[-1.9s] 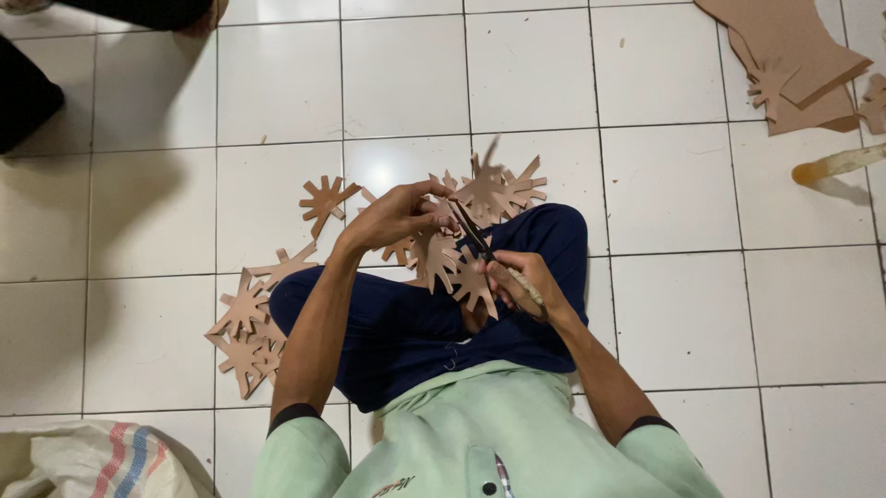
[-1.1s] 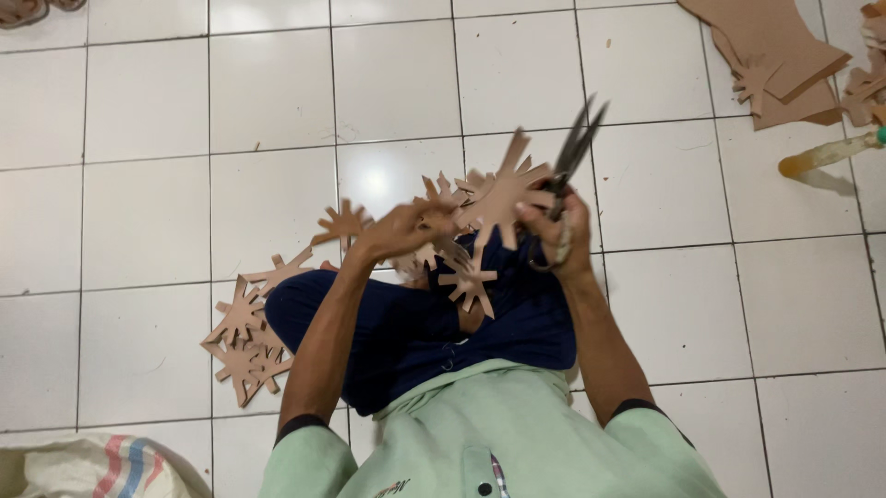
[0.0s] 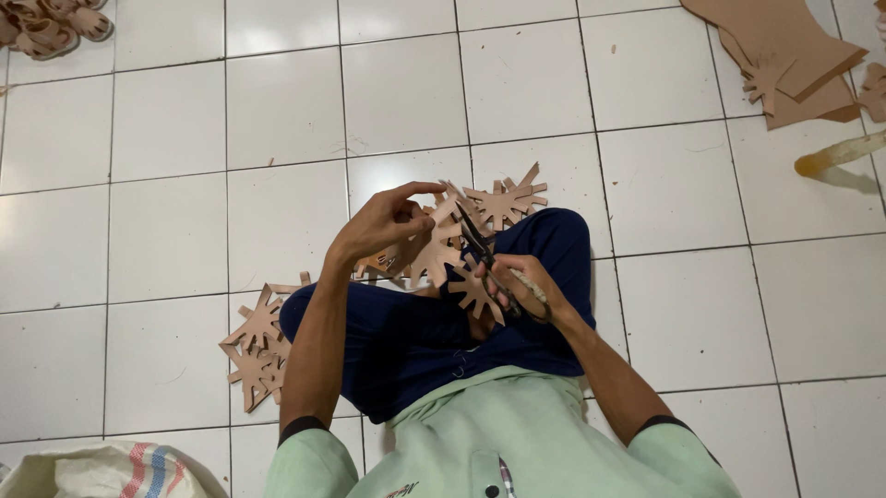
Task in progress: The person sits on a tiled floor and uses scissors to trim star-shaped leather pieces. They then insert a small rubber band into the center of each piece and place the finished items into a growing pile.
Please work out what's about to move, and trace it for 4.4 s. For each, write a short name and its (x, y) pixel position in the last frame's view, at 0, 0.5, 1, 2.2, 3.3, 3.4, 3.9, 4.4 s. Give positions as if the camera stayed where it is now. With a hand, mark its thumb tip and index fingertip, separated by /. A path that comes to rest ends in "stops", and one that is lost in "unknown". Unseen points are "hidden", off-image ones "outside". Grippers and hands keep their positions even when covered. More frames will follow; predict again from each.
large metal scissors: (483, 252) (480, 255) (478, 245) (474, 247) (592, 163) (561, 192) (535, 261) (495, 285)
connected strip of leather star cutouts: (392, 256) (386, 261) (385, 260) (378, 252) (417, 262) (412, 264) (386, 266) (390, 263)
tan leather star piece: (435, 249) (425, 260) (426, 261) (455, 110) (453, 186) stops
tan leather star piece: hidden hidden hidden hidden (519, 180) (514, 195) (460, 229) (460, 229)
left hand: (434, 225)/(443, 190) (420, 238)/(433, 192) (421, 242)/(432, 201) (424, 183)/(424, 162) (456, 225)/(466, 217) (455, 215)/(464, 212) (449, 272)/(449, 266) (436, 295)/(436, 289)
right hand: (495, 262)/(479, 277) (500, 259)/(472, 281) (497, 258)/(480, 279) (480, 268)/(470, 266) (548, 176)/(564, 168) (537, 186)/(553, 176) (519, 261)/(515, 268) (496, 291)/(487, 302)

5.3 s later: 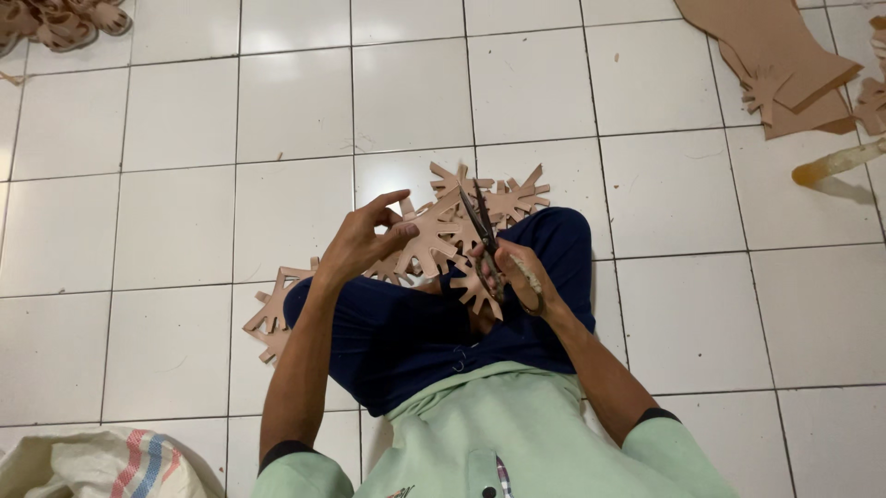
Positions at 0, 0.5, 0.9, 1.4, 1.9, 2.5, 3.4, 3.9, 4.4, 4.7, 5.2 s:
large metal scissors: (489, 245) (521, 189) (524, 198) (472, 251) (469, 254) (521, 219) (518, 222) (488, 246) (504, 236) (524, 231) (495, 244)
connected strip of leather star cutouts: (388, 260) (413, 261) (394, 247) (396, 258) (405, 258) (398, 249) (397, 263) (405, 244) (394, 254) (405, 238) (428, 224)
tan leather star piece: (429, 238) (475, 201) (467, 226) hidden hidden hidden hidden hidden hidden hidden hidden
brown leather star piece with long arm: hidden hidden hidden hidden hidden (493, 196) (507, 177) (515, 166) stops
left hand: (417, 230)/(405, 197) (453, 209)/(448, 192) (440, 203)/(435, 206) (440, 226)/(443, 209) (440, 238)/(441, 213) (426, 189)/(440, 194) (444, 238)/(450, 239) (451, 167)/(460, 173) (440, 242)/(446, 239) (425, 176)/(434, 180) (456, 168)/(461, 171)
right hand: (505, 247)/(477, 257) (482, 227)/(490, 214) (505, 202)/(509, 195) (474, 263)/(470, 269) (471, 272)/(471, 273) (510, 242)/(514, 237) (515, 237)/(512, 240) (475, 273)/(492, 251) (498, 255)/(502, 254) (503, 243)/(514, 236) (483, 267)/(496, 249)

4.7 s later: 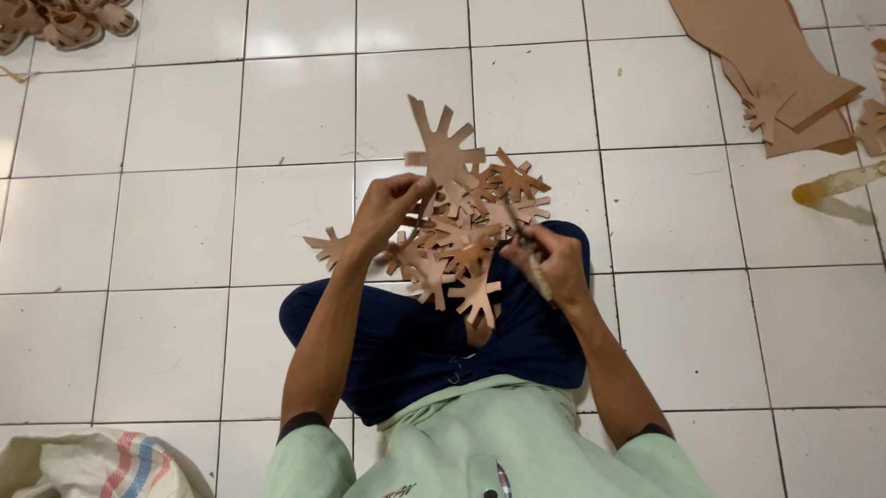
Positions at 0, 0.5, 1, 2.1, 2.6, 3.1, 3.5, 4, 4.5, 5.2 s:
large metal scissors: (523, 242) (494, 255) (506, 246) (504, 257) (522, 227) (497, 252) (482, 260) (551, 241) (554, 274) (559, 275)
connected strip of leather star cutouts: (404, 246) (427, 233) (435, 247) (449, 227) (468, 247) (429, 238) (420, 253) hidden hidden hidden
tan leather star piece: (475, 293) (475, 293) (475, 293) (475, 293) (475, 293) (475, 293) (475, 293) (475, 293) (481, 278) (479, 238)
left hand: (426, 185)/(435, 189) (457, 178)/(462, 181) (422, 231)/(421, 234) (442, 205)/(458, 207) (477, 263)/(475, 258) (438, 211)/(440, 191) (443, 234)/(454, 215) (444, 217)/(427, 181) (497, 289)/(471, 225) (401, 215)/(386, 223)
right hand: (502, 254)/(513, 247) (481, 277)/(495, 260) (516, 261)/(505, 276) (489, 276)/(497, 259) (514, 234)/(511, 248) (493, 265)/(494, 271) (488, 272)/(487, 288) (553, 248)/(540, 267) (550, 270)/(544, 294) (556, 272)/(553, 298)

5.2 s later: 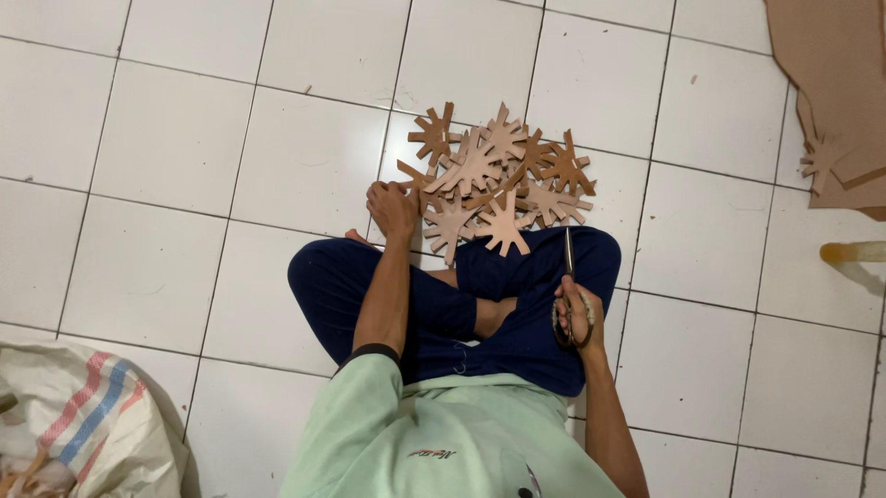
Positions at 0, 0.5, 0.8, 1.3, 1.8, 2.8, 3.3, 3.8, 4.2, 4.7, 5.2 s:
large metal scissors: (569, 277) (571, 275) (494, 262) (486, 248) (468, 239) (542, 245) (469, 203) stops
left hand: (420, 176)/(402, 181) (308, 152)/(306, 149) (299, 201)/(289, 192) (451, 177)/(443, 168) (450, 184)/(447, 175) (352, 165)/(341, 120) (326, 242)/(312, 228) (239, 260)/(192, 263) (158, 230)/(121, 225) (169, 231)/(133, 222) (56, 138)/(22, 124)
right hand: (566, 272)/(555, 296) (563, 268)/(555, 292) (472, 264)/(489, 250) (467, 247)/(473, 235) (466, 234)/(453, 257) (510, 239)/(530, 239) (474, 194)/(472, 163) (354, 166)/(363, 130) (256, 164)/(244, 123) (287, 166)/(288, 149) (160, 101)/(170, 58)

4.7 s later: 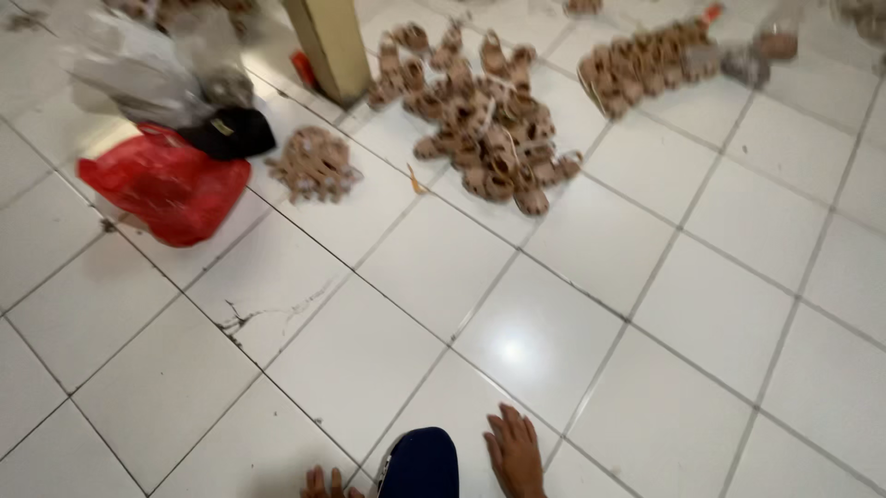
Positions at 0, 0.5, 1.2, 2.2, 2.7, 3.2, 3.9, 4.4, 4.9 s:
bunch of tan leather strap pieces with white dots: (314, 163) (314, 163) (327, 173) (651, 433) (744, 486) stops
left hand: (351, 445)/(327, 421) (318, 320)/(302, 296) (330, 358)/(316, 337) (390, 327)/(367, 308) (564, 471)/(563, 443) outside outside (677, 433)/(667, 402) (662, 443)/(658, 422)
right hand: (483, 424)/(489, 403) (415, 326)/(439, 289) (316, 218)/(319, 171) (598, 457)/(613, 399) outside outside outside outside outside

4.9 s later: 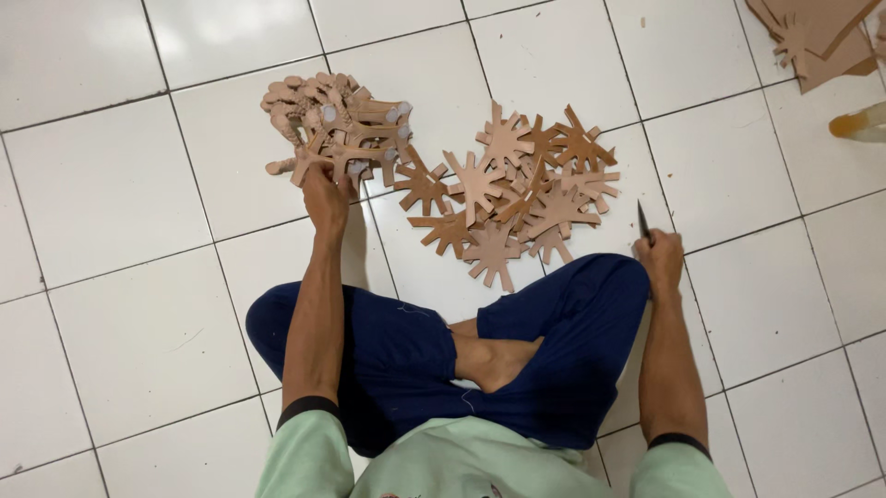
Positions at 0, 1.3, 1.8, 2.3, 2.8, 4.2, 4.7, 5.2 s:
brown leather star piece: (422, 183) (422, 183) (422, 183) (420, 175) (386, 168) (434, 341) (431, 335) (436, 348)
left hand: (350, 158)/(331, 147) (436, 215)/(436, 201) (435, 256)/(425, 245) (453, 165)/(431, 146) (386, 157)/(373, 147) (428, 294)/(424, 274) (423, 304)/(422, 298) (424, 311)/(425, 299)
right hand: (634, 226)/(643, 224) (453, 248)/(461, 222) (434, 267)/(437, 248) (464, 240)/(463, 239) (453, 236)/(455, 230) (437, 303)/(442, 294) (433, 317)/(444, 309) (431, 317)/(435, 297)

